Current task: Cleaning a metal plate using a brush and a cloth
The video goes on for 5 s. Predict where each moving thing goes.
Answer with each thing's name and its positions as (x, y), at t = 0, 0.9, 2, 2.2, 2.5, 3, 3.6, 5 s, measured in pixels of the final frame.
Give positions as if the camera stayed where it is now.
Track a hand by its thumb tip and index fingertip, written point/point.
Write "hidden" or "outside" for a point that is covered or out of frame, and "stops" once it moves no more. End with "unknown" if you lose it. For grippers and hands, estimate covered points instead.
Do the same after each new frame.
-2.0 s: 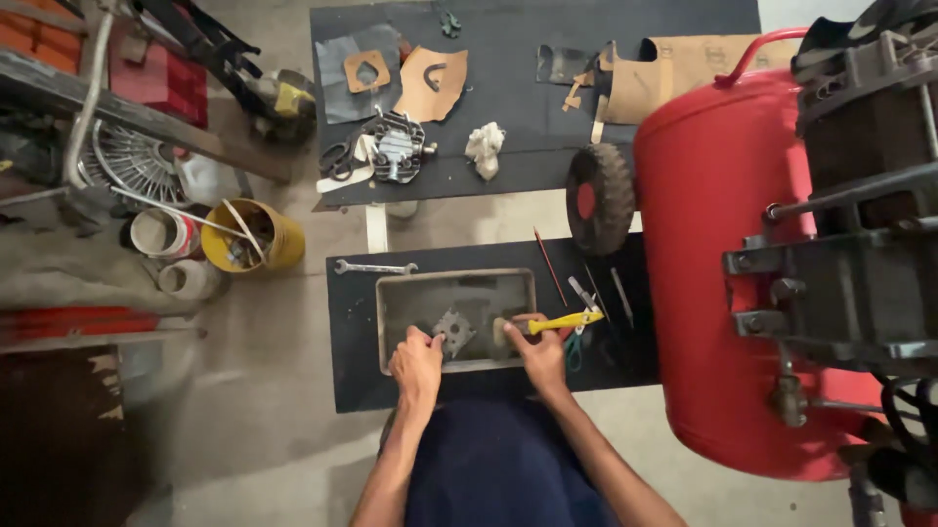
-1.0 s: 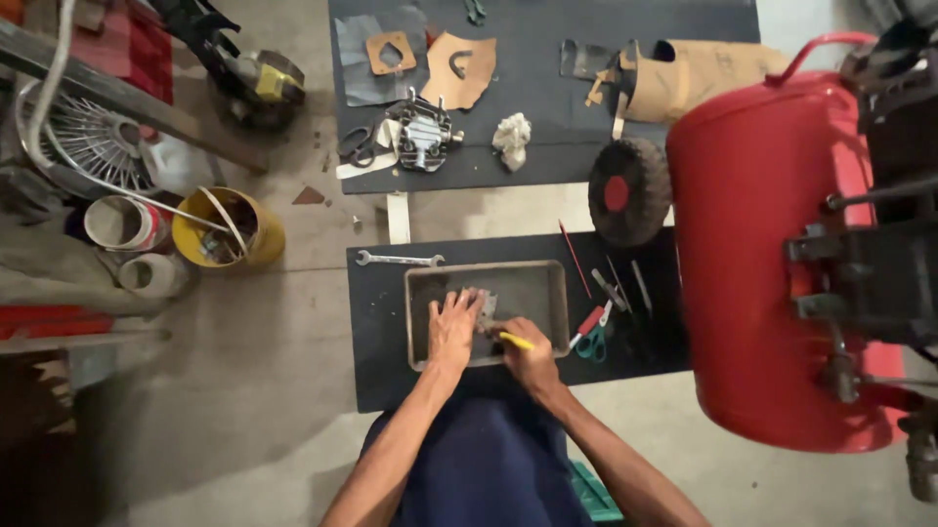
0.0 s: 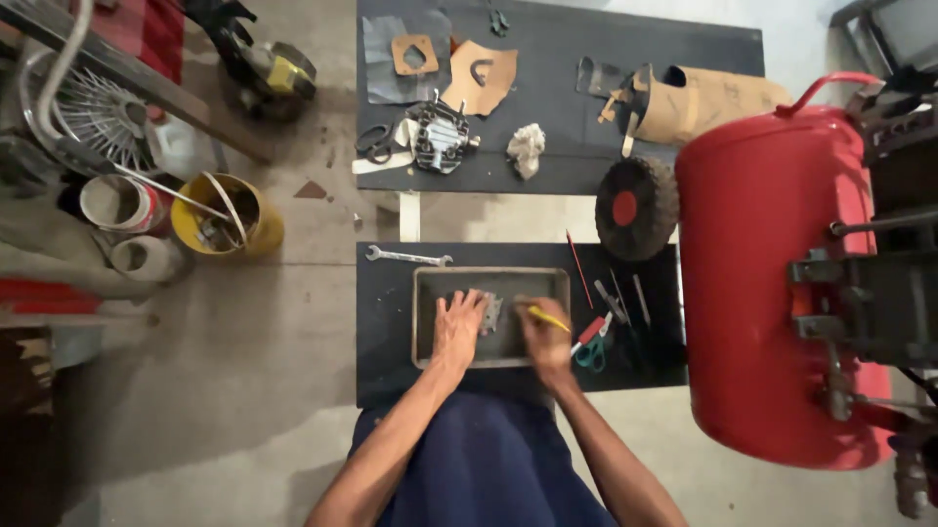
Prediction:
grey metal plate with holes: (482, 312) (481, 311) (486, 308) (490, 304) (484, 313) (490, 305) (494, 332) (489, 303)
yellow-handled brush: (541, 315) (537, 308) (503, 352) (507, 346) (531, 319) (497, 344) (510, 359) (507, 335)
left hand: (480, 328)/(487, 306) (473, 317)/(487, 301) (484, 308)/(491, 306) (486, 306)/(496, 301) (481, 308)/(490, 292) (485, 307)/(497, 300) (491, 333)/(504, 327) (489, 300)/(496, 298)
right hand: (519, 310)/(525, 303) (524, 315)/(521, 308) (488, 346)/(482, 343) (512, 327)/(491, 328) (513, 324)/(515, 308) (484, 340)/(486, 326) (504, 314)/(506, 304) (483, 339)/(495, 332)

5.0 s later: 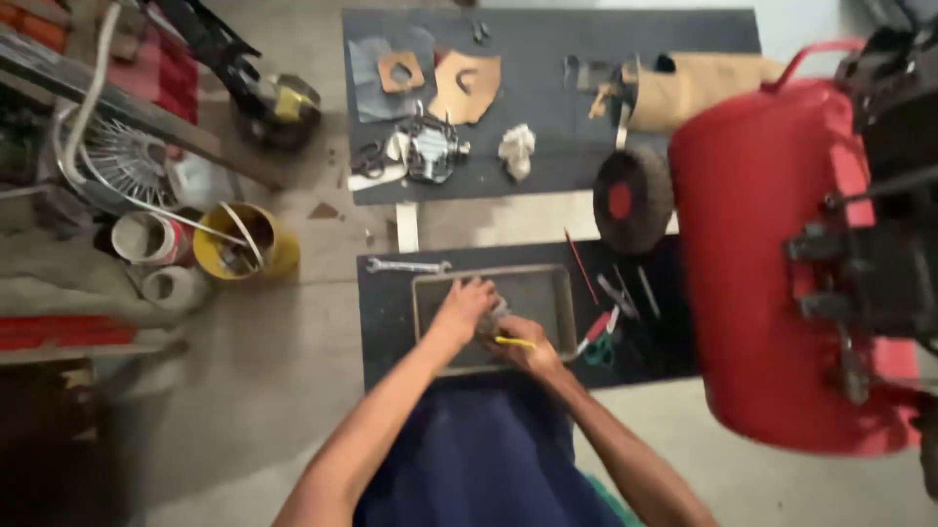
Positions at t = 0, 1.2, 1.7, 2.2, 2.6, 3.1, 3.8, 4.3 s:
yellow-handled brush: (507, 340) (567, 330) (503, 357) (524, 337) (524, 335) (513, 334) (517, 325) (527, 331)
left hand: (488, 307)/(495, 304) (468, 336)/(499, 310) (468, 313)/(484, 309) (480, 326)/(491, 323) (483, 321)/(492, 317) (485, 316)/(492, 313) (468, 319)/(478, 314) (478, 320)/(487, 309)
right hand: (483, 346)/(494, 337) (530, 317)/(540, 315) (480, 360)/(483, 349) (504, 342)/(505, 329) (499, 339)/(503, 327) (498, 333)/(507, 327) (504, 313)/(511, 313) (498, 323)/(508, 320)

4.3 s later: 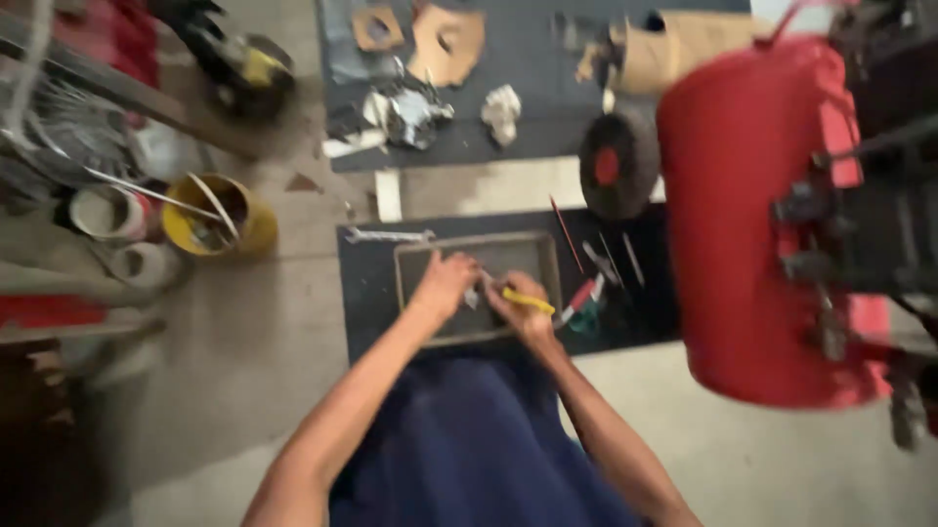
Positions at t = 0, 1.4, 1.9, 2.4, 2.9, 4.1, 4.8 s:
yellow-handled brush: (517, 297) (503, 300) (517, 287) (493, 312) (493, 292) (518, 284) (501, 286)
right hand: (488, 290)/(498, 286) (481, 306)/(482, 293) (498, 277)/(505, 278) (474, 320)/(480, 310) (472, 301)/(480, 291) (494, 278)/(502, 283) (488, 284)/(494, 276)

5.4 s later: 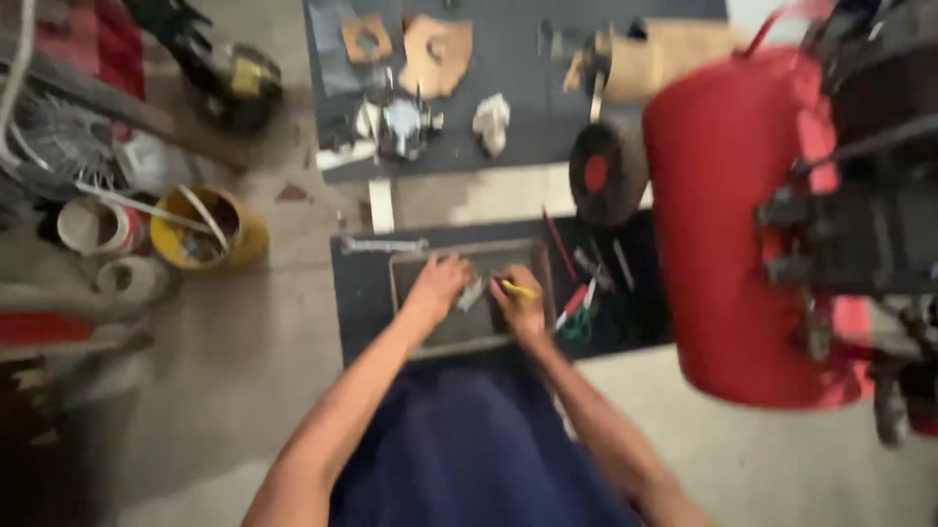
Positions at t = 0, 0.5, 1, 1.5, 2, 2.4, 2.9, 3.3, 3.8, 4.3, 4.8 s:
yellow-handled brush: (513, 288) (496, 287) (526, 276) (548, 294) (524, 296) (475, 323) (490, 314) (492, 296) (478, 310) (492, 309) (497, 298)
left hand: (459, 285)/(469, 277) (449, 292)/(472, 277) (461, 287)/(470, 273) (458, 318)/(470, 273) (459, 307)/(469, 279) (457, 292)/(470, 280) (450, 302)/(467, 284) (438, 318)/(466, 281) (454, 293)/(466, 281) (452, 292)/(470, 282) (457, 285)/(469, 284)
right hand: (491, 282)/(498, 282) (481, 280)/(490, 279) (504, 264)/(511, 267) (511, 285)/(521, 283) (499, 293)/(505, 284) (457, 326)/(460, 315) (460, 326)/(464, 316) (479, 290)/(482, 282) (460, 321)/(463, 312) (465, 317)/(471, 307) (481, 295)/(483, 289)

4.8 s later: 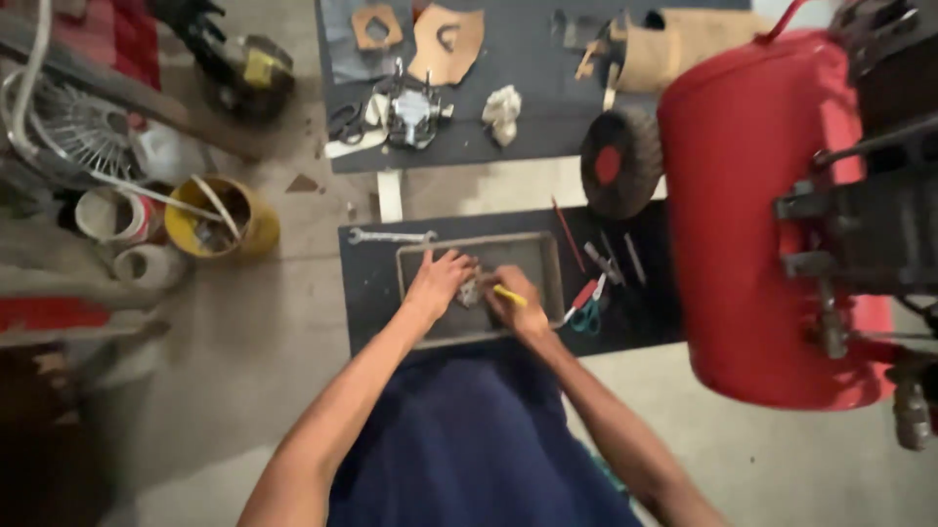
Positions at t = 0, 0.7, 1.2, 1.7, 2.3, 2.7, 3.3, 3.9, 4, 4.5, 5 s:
grey metal plate with holes: (467, 285) (463, 280) (471, 285) (467, 279) (476, 283) (466, 289) (477, 275) (476, 269) (471, 287) (472, 285) (467, 296)
yellow-handled brush: (504, 291) (503, 289) (541, 282) (557, 293) (505, 304) (512, 284) (504, 290) (491, 297) (503, 284) (533, 268) (505, 308)
left hand: (464, 278)/(475, 277) (457, 272)/(464, 262) (452, 291)/(483, 261) (470, 290)/(472, 287) (465, 289)/(473, 279) (452, 296)/(463, 285) (468, 280)/(475, 274) (464, 281)/(470, 274) (465, 285)/(471, 282) (447, 303)/(471, 277) (463, 288)/(447, 271)
right hand: (488, 289)/(489, 283) (482, 284)/(485, 279) (511, 272)/(521, 268) (524, 283)/(535, 280) (493, 293)/(493, 296) (491, 282)/(489, 275) (476, 294)/(483, 280) (479, 296)/(483, 289) (485, 288)/(489, 281) (517, 262)/(524, 261) (483, 299)/(491, 291)

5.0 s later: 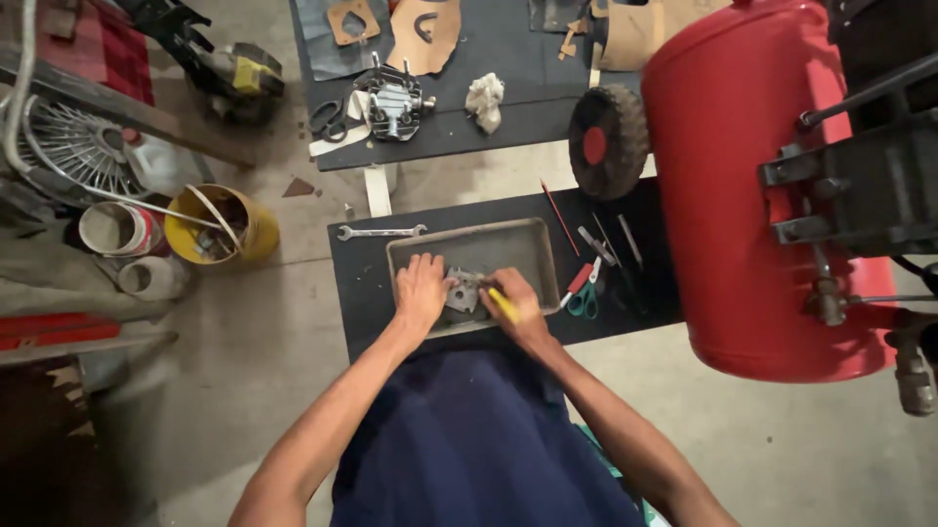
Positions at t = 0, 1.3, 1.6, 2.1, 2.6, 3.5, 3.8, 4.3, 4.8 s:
yellow-handled brush: (500, 300) (499, 297) (495, 275) (488, 270) (474, 261) (560, 270) (611, 275) (594, 290) (554, 261)
left hand: (457, 282)/(440, 266) (444, 265)/(448, 276) (443, 266)/(446, 275) (450, 271)/(447, 270) (444, 266)/(445, 270) (479, 315)/(455, 274) (482, 315)/(464, 273) (472, 314)/(440, 269) (474, 304)/(442, 259)
right hand: (477, 292)/(484, 284) (478, 296)/(486, 294) (480, 277)/(486, 275) (470, 281)/(477, 272) (458, 272)/(466, 265) (529, 274)/(537, 272) (570, 256)/(578, 249) (567, 270)/(569, 264) (526, 248)/(540, 247)

